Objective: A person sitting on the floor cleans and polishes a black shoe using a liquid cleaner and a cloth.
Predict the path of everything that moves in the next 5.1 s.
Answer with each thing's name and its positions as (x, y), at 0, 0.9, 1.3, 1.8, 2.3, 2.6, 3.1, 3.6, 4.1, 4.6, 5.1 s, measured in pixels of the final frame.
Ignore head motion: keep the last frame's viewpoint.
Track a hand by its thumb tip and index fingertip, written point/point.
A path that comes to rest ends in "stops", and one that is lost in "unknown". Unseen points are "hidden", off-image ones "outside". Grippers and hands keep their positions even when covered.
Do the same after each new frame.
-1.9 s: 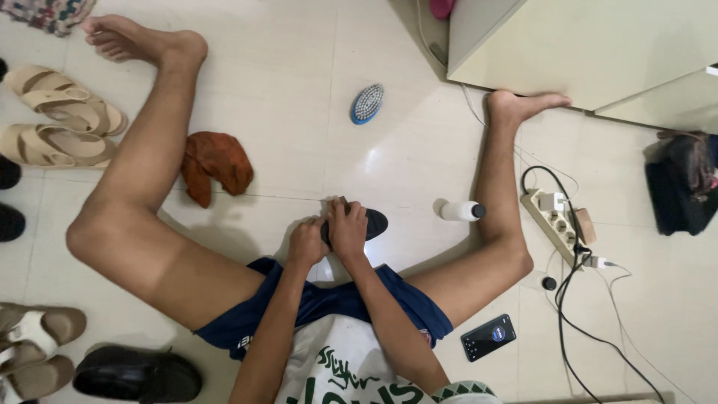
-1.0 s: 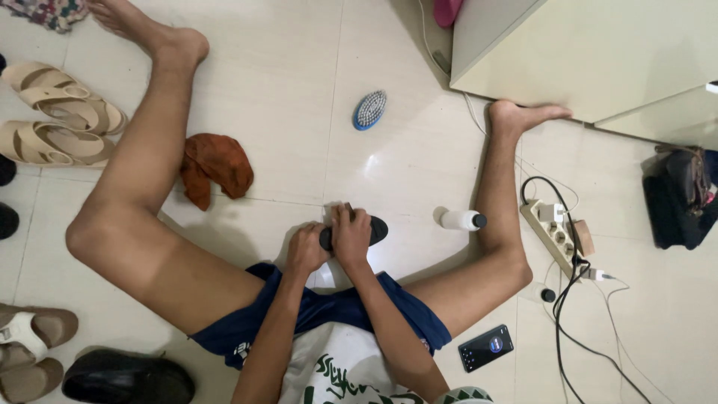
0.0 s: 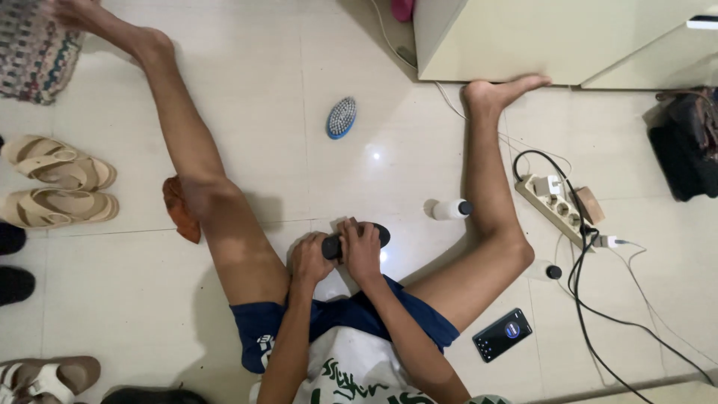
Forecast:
black shoe: (357, 240) (356, 238) (354, 235) (354, 236) (353, 232) (355, 231) (348, 221) stops
small shoe brush: (352, 222) (348, 211) (352, 232) (343, 208) (344, 228) (344, 218) (341, 214) (337, 209) (340, 221) (338, 205) (341, 220)
left hand: (330, 260)/(327, 242) (333, 256)/(324, 240) (336, 257)/(325, 240) (329, 254)/(323, 239) (333, 253)/(324, 236) (328, 248)/(324, 236) (330, 245)/(321, 231) (325, 243)/(320, 230) (335, 249)/(319, 232) stops
right hand: (341, 239)/(347, 226) (337, 225)/(342, 210) (347, 253)/(351, 236) (330, 222)/(337, 207) (342, 250)/(346, 234) (332, 231)/(338, 216) (336, 232)/(341, 217) (327, 223)/(330, 208) (340, 239)/(343, 222) (328, 220)/(331, 205) (338, 238)/(341, 221)

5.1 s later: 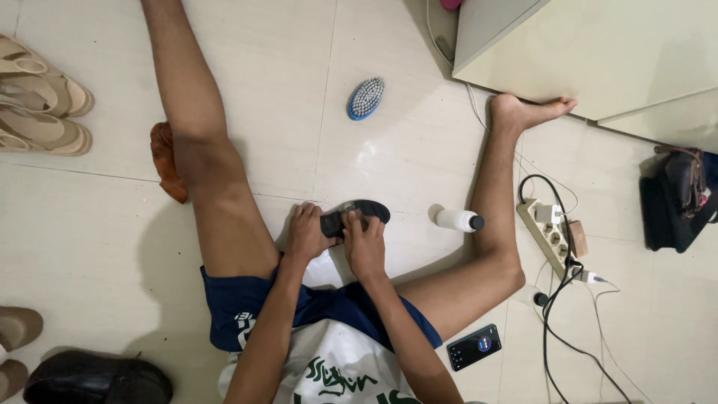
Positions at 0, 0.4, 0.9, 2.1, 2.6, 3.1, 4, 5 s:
small shoe brush: (350, 212) (347, 201) (352, 210) (352, 216) (342, 190) (350, 210) stops
left hand: (335, 239)/(320, 221) (325, 232)/(321, 220) (329, 235)/(323, 220) (332, 236)/(322, 221) (323, 230)/(324, 220) (327, 234)/(322, 219) (332, 237)/(321, 220) (327, 233)/(321, 218)
right hand: (343, 231)/(351, 214) (334, 214)/(341, 199) (340, 228)/(345, 211) (342, 233)/(347, 218) (329, 204)/(335, 190) (340, 228)/(346, 212) (344, 236)/(348, 219) (337, 227)/(342, 210)

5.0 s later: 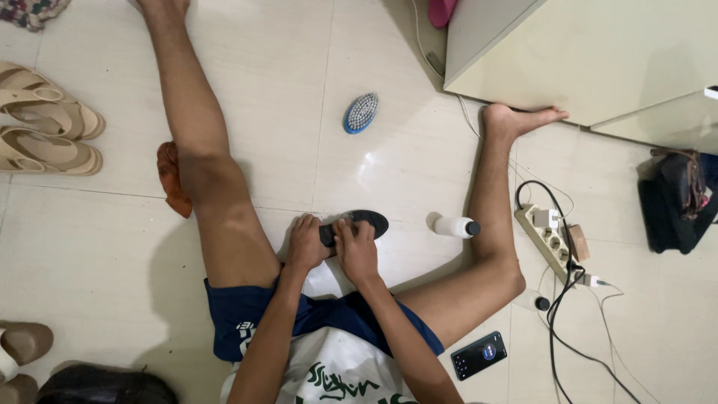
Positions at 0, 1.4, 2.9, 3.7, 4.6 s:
small shoe brush: (346, 221) (335, 204) (351, 221) (353, 226) (349, 227)
right hand: (337, 239)/(341, 223) (322, 219)/(328, 204) (339, 237)/(344, 221) (344, 244)/(350, 226) (348, 249)/(353, 233)

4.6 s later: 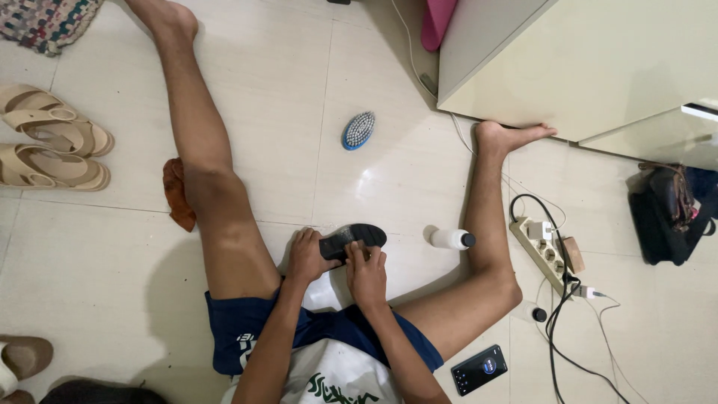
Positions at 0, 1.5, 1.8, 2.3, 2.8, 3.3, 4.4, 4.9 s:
small shoe brush: (349, 239) (343, 216) (351, 232) (348, 231) (349, 232) (347, 233) (346, 228) (350, 239)
right hand: (348, 260)/(352, 245) (332, 229)/(337, 217) (340, 249)/(345, 235) (337, 246)/(341, 231) (338, 249)/(344, 235) (336, 248)/(340, 233) (334, 240)/(340, 228) (344, 259)/(349, 243)

